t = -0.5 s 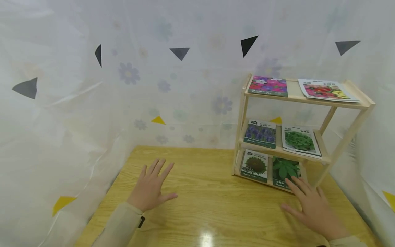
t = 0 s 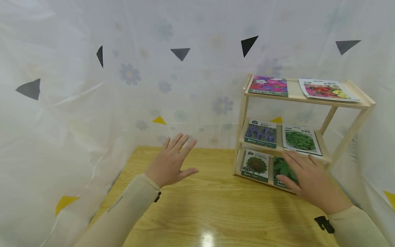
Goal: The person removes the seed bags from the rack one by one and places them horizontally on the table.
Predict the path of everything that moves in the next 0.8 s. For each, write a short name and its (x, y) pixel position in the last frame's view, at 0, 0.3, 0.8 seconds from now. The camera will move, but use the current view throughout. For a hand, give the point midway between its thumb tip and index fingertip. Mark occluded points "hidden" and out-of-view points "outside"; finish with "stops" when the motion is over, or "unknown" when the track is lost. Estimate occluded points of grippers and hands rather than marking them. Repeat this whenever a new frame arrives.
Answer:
left hand: (198, 156) (217, 139) (241, 111)
right hand: (281, 167) (280, 146) (279, 114)

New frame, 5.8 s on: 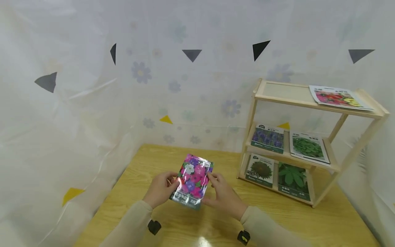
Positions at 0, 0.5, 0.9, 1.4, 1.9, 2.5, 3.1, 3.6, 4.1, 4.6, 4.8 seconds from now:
pink and purple petunia seed bag: (193, 180) (175, 191) (164, 195) (151, 198) (146, 201) (149, 200) (151, 200) (153, 200) (154, 201) stops
left hand: (181, 179) (164, 193) (153, 199) (139, 206) (135, 212) (136, 211) (137, 211) (138, 211) (140, 204) (151, 193) (156, 193)
right hand: (206, 186) (184, 197) (172, 202) (156, 207) (152, 211) (153, 212) (153, 211) (155, 209) (159, 208) (178, 197) (192, 194)

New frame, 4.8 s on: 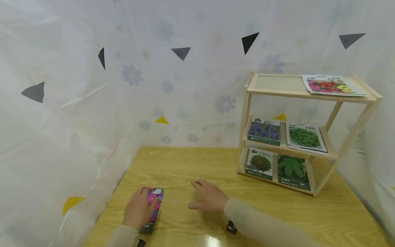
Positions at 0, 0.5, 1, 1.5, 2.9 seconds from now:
left hand: (156, 195) (172, 188) (197, 175) (221, 163) (326, 101)
right hand: (192, 194) (229, 186) (267, 168) (297, 150) (352, 89)

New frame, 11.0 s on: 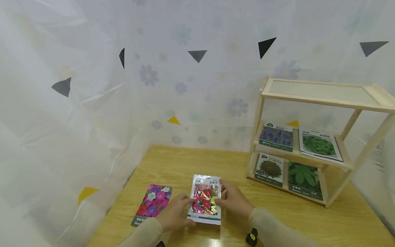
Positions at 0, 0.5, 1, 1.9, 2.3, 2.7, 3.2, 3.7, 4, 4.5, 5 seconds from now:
white seed bag with red and yellow flowers: (206, 199) (197, 201) (190, 206) (187, 207) (184, 209) stops
left hand: (198, 211) (189, 214) (182, 220) (177, 225) (176, 225) stops
right hand: (219, 189) (211, 193) (205, 198) (198, 203) (195, 203) stops

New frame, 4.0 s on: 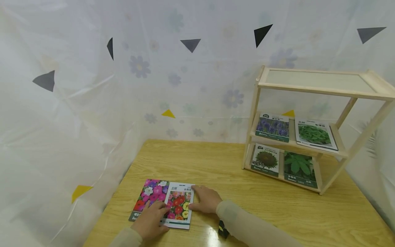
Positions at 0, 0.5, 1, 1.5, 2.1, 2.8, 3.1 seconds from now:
left hand: (171, 220) (171, 220) (172, 219) (188, 208) (220, 186) (257, 155) (268, 148)
right hand: (191, 197) (192, 197) (191, 197) (206, 190) (254, 172) (283, 148) (286, 141)

